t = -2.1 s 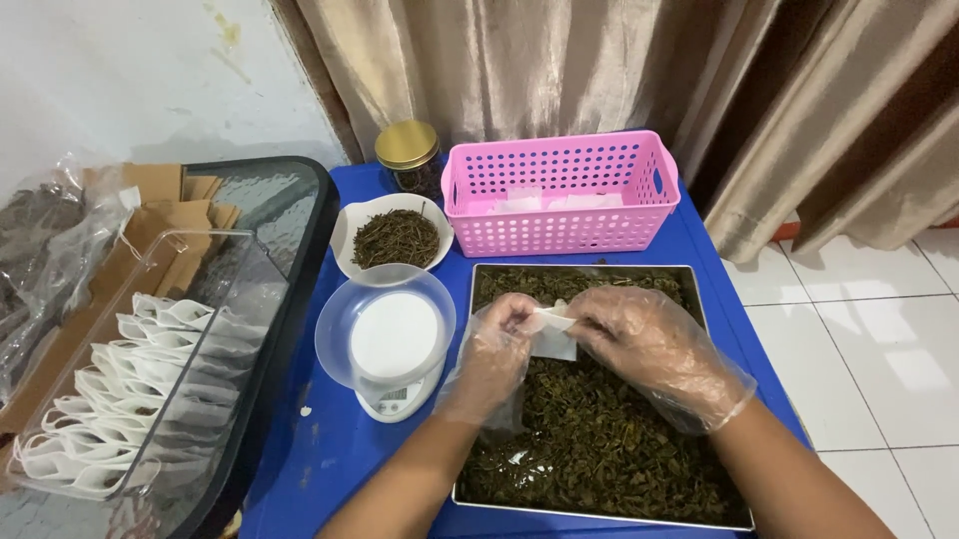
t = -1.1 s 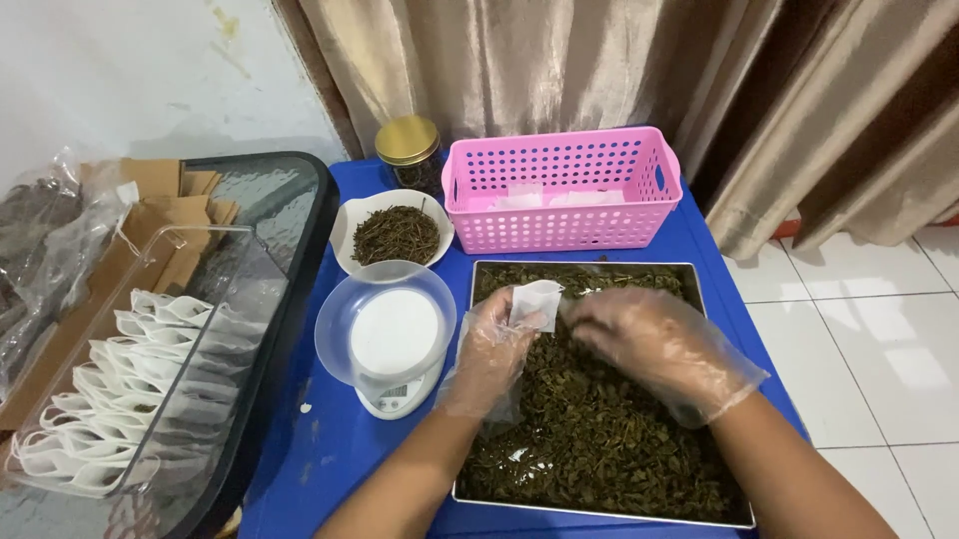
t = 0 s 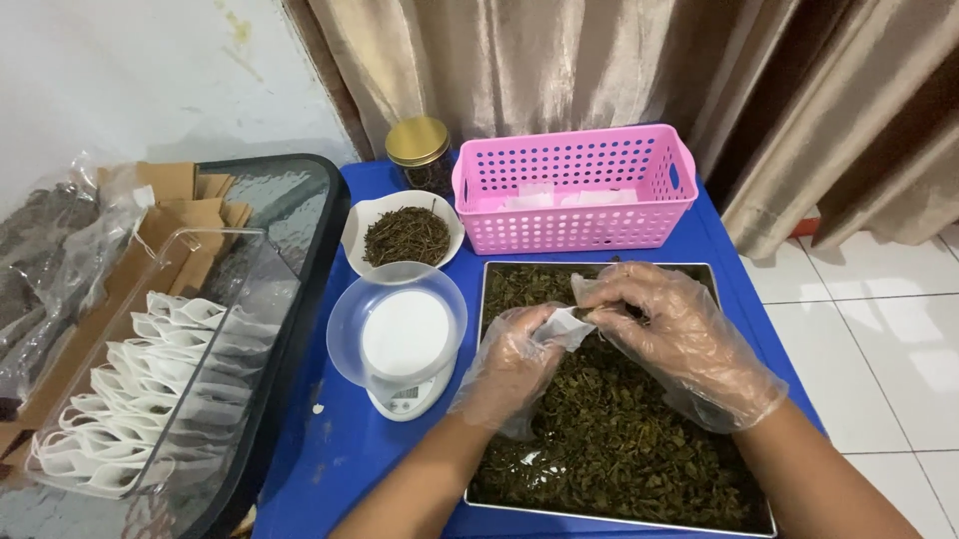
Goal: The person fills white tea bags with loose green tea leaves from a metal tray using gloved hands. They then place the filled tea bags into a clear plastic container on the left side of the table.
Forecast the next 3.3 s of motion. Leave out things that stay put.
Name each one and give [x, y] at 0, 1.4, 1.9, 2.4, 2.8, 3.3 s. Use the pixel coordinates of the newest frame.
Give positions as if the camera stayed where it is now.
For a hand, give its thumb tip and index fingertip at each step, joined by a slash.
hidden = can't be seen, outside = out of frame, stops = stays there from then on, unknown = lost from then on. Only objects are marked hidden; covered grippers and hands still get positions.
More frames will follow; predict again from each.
white tea bag: [563, 328] [561, 324] [582, 326] [570, 329] [407, 314] [361, 335]
left hand: [578, 343]/[572, 315] [573, 339]/[566, 306] [587, 350]/[581, 339] [568, 413]/[583, 392] [570, 410]/[592, 395] [560, 402]/[574, 386]
right hand: [588, 317]/[582, 308] [581, 332]/[574, 320] [590, 321]/[586, 317] [583, 309]/[573, 316] [390, 281]/[393, 296] [522, 345]/[521, 311]

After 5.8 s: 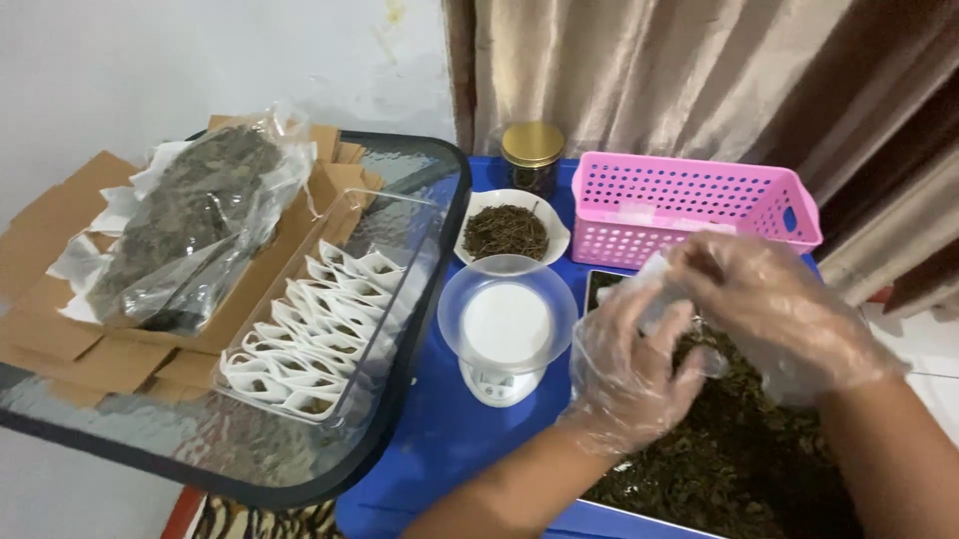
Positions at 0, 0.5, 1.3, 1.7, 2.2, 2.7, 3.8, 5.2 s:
white tea bag: [647, 287] [664, 313] [654, 327] [632, 311] [679, 332] [664, 322] [336, 241] hidden
left hand: [706, 342]/[679, 302] [665, 333]/[685, 307] [676, 337]/[678, 323] [667, 332]/[656, 292] [684, 346]/[679, 282] [667, 333]/[649, 278] [307, 388]/[261, 352] [318, 397]/[279, 359]
right hand: [666, 272]/[670, 298] [707, 310]/[692, 314] [695, 346]/[680, 350] [705, 329]/[692, 300] [690, 339]/[662, 340] [679, 319]/[663, 307] [322, 230]/[337, 244] [256, 246]/[344, 251]

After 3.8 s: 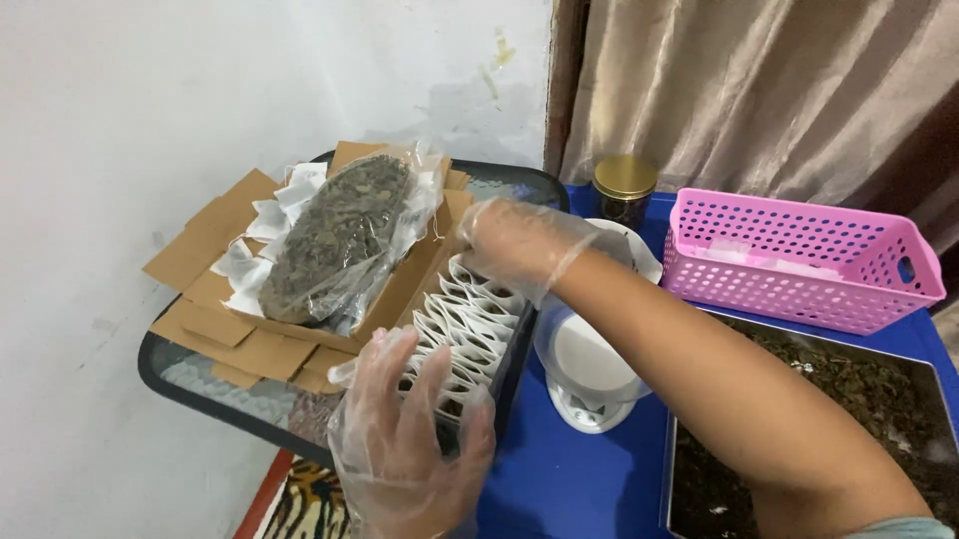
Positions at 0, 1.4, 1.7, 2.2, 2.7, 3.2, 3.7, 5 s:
white tea bag: [468, 264] hidden hidden [489, 276] stops
left hand: [474, 394]/[442, 359] [481, 403]/[452, 366] [483, 406]/[454, 365] [480, 410]/[449, 367] outside/[566, 524] outside/[787, 511] outside/[857, 491] [846, 534]/[852, 476]
right hand: [459, 254]/[468, 267] [415, 265]/[487, 275] [415, 267]/[490, 283] [451, 262]/[462, 246] [833, 462]/[807, 409] [901, 522]/[906, 459] [924, 517]/[922, 450] [802, 242]/[775, 250]

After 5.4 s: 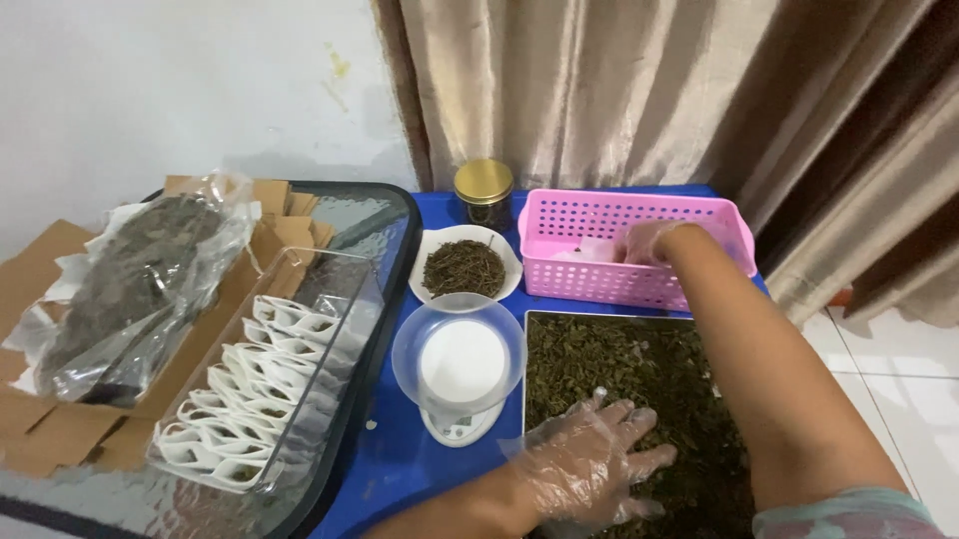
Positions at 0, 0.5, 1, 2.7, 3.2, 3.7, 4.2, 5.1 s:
white tea bag: hidden hidden hidden [643, 334] [633, 390] [626, 374] [632, 381] [621, 401]
left hand: [654, 511]/[672, 452] [657, 511]/[674, 450] [657, 513]/[670, 451] [649, 424]/[647, 393] [632, 407]/[625, 414] [639, 398]/[625, 410] [630, 401]/[630, 387] [628, 408]/[612, 427]
right hand: [624, 272]/[615, 276] [625, 214]/[624, 209] [631, 273]/[618, 263] [672, 332]/[678, 318] [643, 401]/[651, 403] [638, 398]/[626, 400] [638, 393]/[636, 415] [642, 402]/[632, 405]

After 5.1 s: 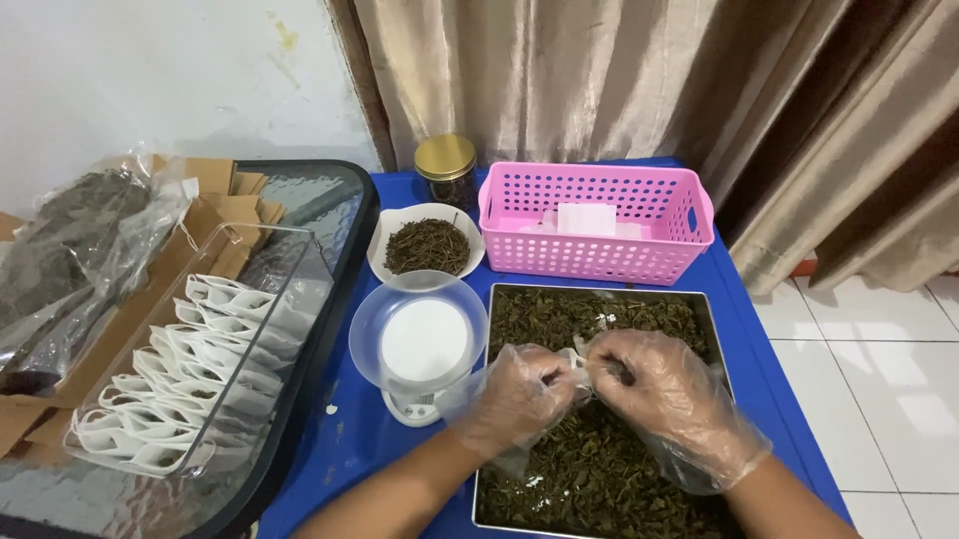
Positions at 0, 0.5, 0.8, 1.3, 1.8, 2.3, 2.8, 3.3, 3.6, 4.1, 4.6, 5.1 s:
white tea bag: [575, 368] [574, 369] [575, 371] [577, 369] [590, 384] [578, 386] [567, 376] [561, 378] [538, 351] stops
left hand: [583, 376]/[568, 395] [578, 368]/[560, 394] [570, 374]/[570, 399] [571, 375]/[579, 385] [579, 392]/[577, 408] [589, 397]/[585, 378] [566, 392]/[581, 372] [568, 387]/[574, 381] [562, 358]/[552, 356] [571, 367]/[560, 353] [570, 369]/[556, 357] [564, 367]/[551, 358]
right hand: [594, 367]/[585, 371] [607, 380]/[573, 372] [587, 393]/[575, 388] [591, 400]/[570, 384] [601, 406]/[561, 397] [594, 406]/[564, 381] [592, 380]/[577, 378] [601, 388]/[581, 381] [594, 482]/[551, 397] [614, 363]/[590, 327] [632, 405]/[614, 361] [602, 388]/[608, 394]

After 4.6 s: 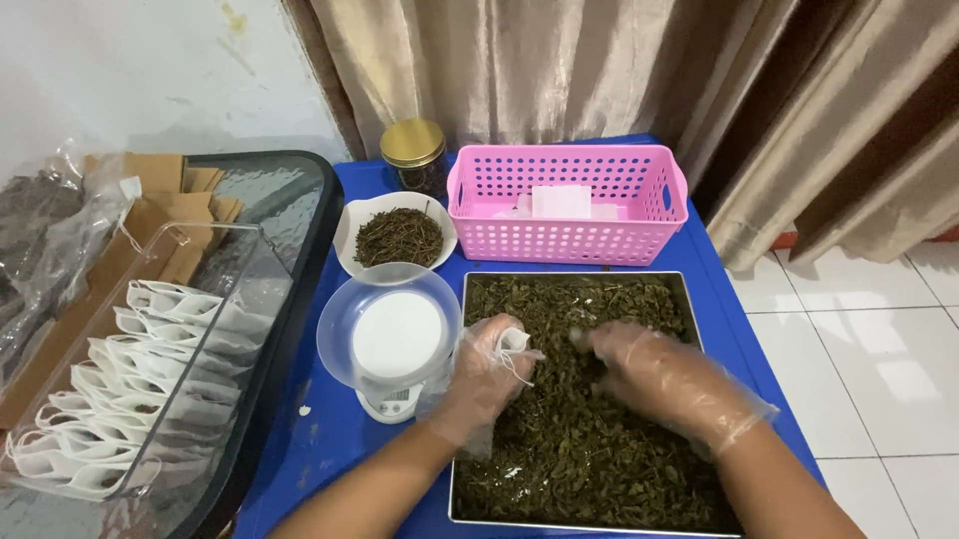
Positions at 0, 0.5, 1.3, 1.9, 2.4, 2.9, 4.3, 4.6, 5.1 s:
white tea bag: [512, 343] [513, 344] [516, 346] [533, 360] [535, 363] [539, 369] [522, 350] [533, 362] [534, 364]
pinch of green tea leaves: hidden hidden hidden hidden hidden hidden [576, 330] [570, 337] [560, 350]
left hand: [543, 358]/[528, 347] [538, 356]/[525, 347] [536, 356]/[527, 345] [552, 369]/[544, 358] [551, 374]/[545, 361] [558, 378]/[548, 360] [552, 355]/[540, 337] [562, 383]/[557, 362] [556, 382]/[552, 361]
right hand: [604, 393]/[585, 348] [573, 377]/[580, 382] [565, 372]/[569, 370] [576, 333]/[557, 315] [573, 335]/[567, 331] [565, 367]/[551, 358] [577, 344]/[563, 318] [568, 356]/[558, 328] [565, 359]/[556, 338]

